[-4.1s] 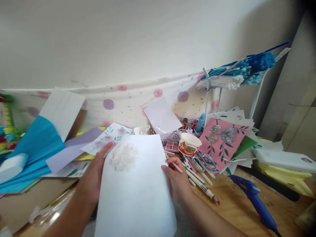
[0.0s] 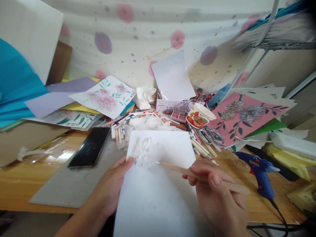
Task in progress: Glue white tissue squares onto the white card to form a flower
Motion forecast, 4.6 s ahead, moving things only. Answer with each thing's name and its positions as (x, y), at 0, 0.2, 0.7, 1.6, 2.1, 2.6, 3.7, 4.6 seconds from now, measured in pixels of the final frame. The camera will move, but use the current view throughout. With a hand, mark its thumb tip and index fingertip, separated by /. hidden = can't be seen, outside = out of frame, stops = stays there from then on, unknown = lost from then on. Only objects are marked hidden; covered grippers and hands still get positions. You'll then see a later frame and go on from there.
white card with tissue flower: (159, 184) (158, 189) (158, 189) (163, 185) (186, 187) (180, 175) (175, 162) (182, 174)
wooden craft stick: (202, 177) (197, 176) (178, 191) (185, 206) (254, 204) (182, 149) (188, 142) (194, 142)
left hand: (137, 160)/(139, 156) (129, 157)/(124, 142) (134, 176)/(133, 184) (140, 151)/(142, 154) (161, 164)/(166, 168) (158, 166)/(161, 171) (150, 148)/(153, 149) (158, 147)/(159, 152)
right hand: (211, 179)/(195, 173) (207, 170)/(193, 170) (192, 189)/(176, 182) (198, 227)/(195, 227) (247, 207)/(230, 191) (184, 141)/(176, 146) (190, 134)/(184, 143) (198, 132)/(190, 142)

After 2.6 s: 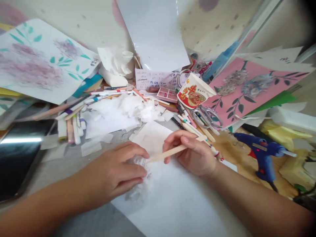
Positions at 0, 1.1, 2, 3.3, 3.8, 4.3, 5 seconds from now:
white card with tissue flower: (175, 191) (167, 169) (179, 187) (178, 186) (176, 188) (176, 188) (177, 186)
wooden craft stick: (177, 149) (183, 133) (195, 135) (179, 167) (180, 151) (179, 154) (184, 144)
left hand: (140, 176)/(146, 180) (126, 150)/(131, 149) (138, 147)/(140, 154) (141, 175)/(143, 174) (141, 178)/(142, 174) (141, 176)/(145, 187) (135, 172)/(136, 172)
right hand: (180, 135)/(167, 143) (186, 121)/(178, 134) (201, 117)/(187, 134) (162, 153)/(172, 176) (171, 135)/(173, 156) (169, 138)/(171, 162) (184, 123)/(180, 143)

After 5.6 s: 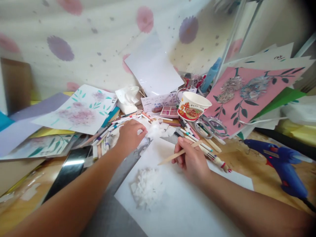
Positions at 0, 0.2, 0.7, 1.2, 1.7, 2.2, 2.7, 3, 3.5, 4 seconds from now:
white card with tissue flower: (178, 194) (178, 194) (178, 194) (178, 194) (178, 194) (170, 203) (173, 205) (173, 214) (184, 198) (154, 213)
wooden craft stick: (180, 153) (180, 153) (181, 152) (185, 171) (176, 181) (175, 193) (177, 180) (182, 159) (226, 230) outside
white tissue square: (144, 132) (144, 131) (146, 146) (154, 187) (154, 190) hidden hidden hidden hidden hidden
left hand: (146, 132)/(145, 132) (142, 129)/(140, 134) (140, 147)/(142, 149) (151, 185)/(151, 197) (147, 188)/(151, 192) (136, 170)/(142, 165) (136, 170)/(145, 169) (126, 178)/(134, 174) unknown
right hand: (178, 136)/(178, 152) (178, 136)/(178, 152) (179, 136)/(179, 151) (175, 156)/(179, 176) (162, 172)/(179, 188) (157, 183)/(169, 197) (167, 166)/(175, 182) (179, 151)/(174, 156) outside outside

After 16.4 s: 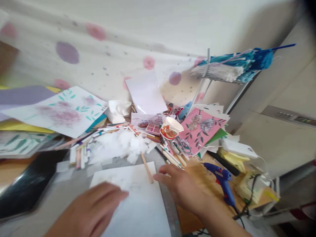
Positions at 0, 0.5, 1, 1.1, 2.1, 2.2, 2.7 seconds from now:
wooden craft stick: (147, 167) (148, 171) (147, 148) (145, 150) (143, 156) (144, 156) (142, 159)
white tissue square: hidden (132, 158) (133, 167) (133, 169) (135, 178) (135, 178) (136, 183)
left hand: (112, 204)/(128, 195) (122, 156)/(125, 162) (127, 168)/(129, 172) (129, 168)/(129, 174) (134, 175)/(131, 181) (134, 175)/(131, 181) (133, 177)/(132, 183)
right hand: (167, 180)/(154, 178) (150, 166)/(150, 172) (144, 146)/(145, 149) (144, 147)/(145, 151) (139, 155)/(143, 157) (141, 153)/(143, 154) (139, 158)/(141, 159)

